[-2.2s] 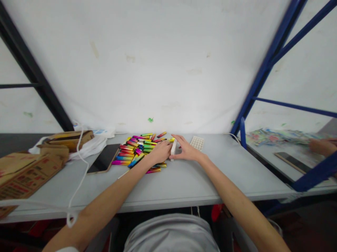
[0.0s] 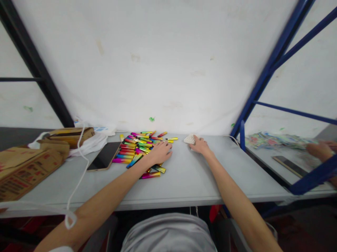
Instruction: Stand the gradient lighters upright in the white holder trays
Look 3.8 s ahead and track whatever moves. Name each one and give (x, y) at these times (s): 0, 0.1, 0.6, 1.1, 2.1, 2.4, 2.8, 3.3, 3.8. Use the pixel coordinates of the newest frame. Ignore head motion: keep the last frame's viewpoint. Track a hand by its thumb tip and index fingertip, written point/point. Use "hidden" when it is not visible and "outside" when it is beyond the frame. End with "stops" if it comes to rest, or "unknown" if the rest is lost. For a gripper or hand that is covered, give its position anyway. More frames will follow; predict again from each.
white holder tray: (190, 139) (190, 139) (196, 139) stops
white holder tray: (206, 146) (207, 147) (211, 148) (199, 134) (179, 153) (177, 151) stops
left hand: (172, 152)/(171, 150) (171, 152)/(171, 149) (171, 152)/(171, 149) (171, 151)/(171, 149) (162, 137)/(159, 137) (164, 136)/(160, 137) (164, 132)/(161, 130) (168, 132)/(168, 135) (162, 133)/(158, 142)
right hand: (190, 144)/(195, 136) (191, 144)/(196, 134) (200, 144)/(200, 134) (195, 140)/(200, 126) (180, 164)/(175, 146) (177, 162)/(172, 144) (180, 162)/(177, 143) stops

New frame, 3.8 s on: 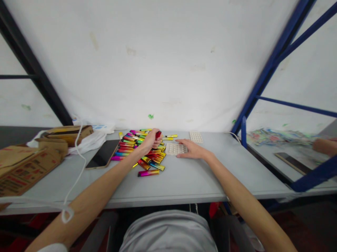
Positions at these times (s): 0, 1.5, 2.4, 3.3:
red-gold gradient lighter: (158, 136) (184, 140) stops
silver-gold gradient lighter: (168, 139) hidden hidden (165, 132)
left hand: (161, 130)/(157, 139) (186, 140)/(186, 137) (177, 139)/(177, 136) (165, 135)/(163, 135)
right hand: (178, 157)/(175, 141) (185, 158)/(185, 145) stops

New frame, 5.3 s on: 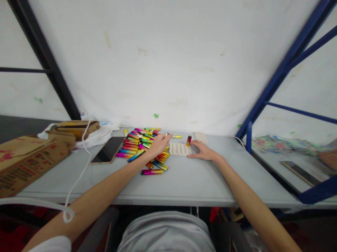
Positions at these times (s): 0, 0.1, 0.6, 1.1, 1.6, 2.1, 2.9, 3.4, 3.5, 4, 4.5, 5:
silver-gold gradient lighter: (166, 137) (167, 136) (169, 137) (187, 143) stops
left hand: (173, 134)/(167, 142) (174, 134)/(168, 142) (177, 134)/(173, 136) (190, 137)/(189, 137) (191, 139)/(190, 138) (191, 137)/(191, 138) (182, 143)/(181, 142) (163, 144)/(162, 146) (162, 143)/(163, 143) (154, 141)/(156, 143) (161, 137)/(160, 137) (167, 130)/(166, 130)

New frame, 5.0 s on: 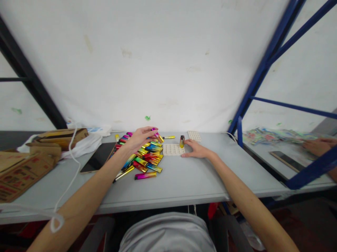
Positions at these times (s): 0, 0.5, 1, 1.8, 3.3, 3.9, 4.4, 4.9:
magenta-gold gradient lighter: (158, 136) (155, 138) (155, 138) (164, 139) (182, 143) stops
left hand: (158, 132)/(157, 132) (160, 131)/(160, 135) (158, 133)/(154, 143) (170, 138)/(166, 141) (183, 143)/(183, 145) (179, 145)/(177, 139) (158, 154)/(156, 153) (158, 152)/(156, 150)

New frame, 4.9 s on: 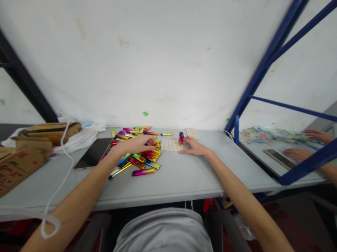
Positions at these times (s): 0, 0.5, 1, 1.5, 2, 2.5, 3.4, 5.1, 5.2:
red-gold gradient lighter: (151, 143) (155, 136) (152, 130) (151, 134) (153, 136) (155, 136) (180, 143) stops
left hand: (156, 148)/(154, 147) (160, 134)/(161, 137) (160, 130)/(155, 135) (154, 125)/(152, 138) (156, 130)/(152, 139) (157, 127)/(158, 139) (182, 143)/(183, 140) (151, 133)/(152, 134) (153, 134)/(152, 135)

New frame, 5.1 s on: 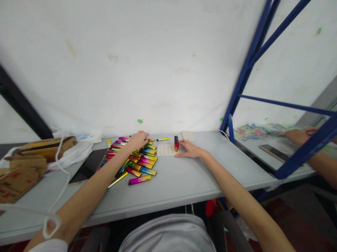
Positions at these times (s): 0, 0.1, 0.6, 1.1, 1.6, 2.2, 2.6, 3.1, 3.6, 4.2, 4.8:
red-gold gradient lighter: (145, 136) (147, 137) (151, 134) (151, 141) (149, 140) (156, 145) (177, 148) stops
left hand: (148, 140)/(148, 140) (149, 140)/(149, 141) (153, 132)/(152, 134) (156, 133)/(155, 140) (151, 135)/(149, 144) (162, 137)/(160, 142) (179, 147)/(179, 145) (180, 148)/(180, 147) (180, 149)/(178, 144) (157, 138)/(159, 137) (159, 134)/(156, 135)

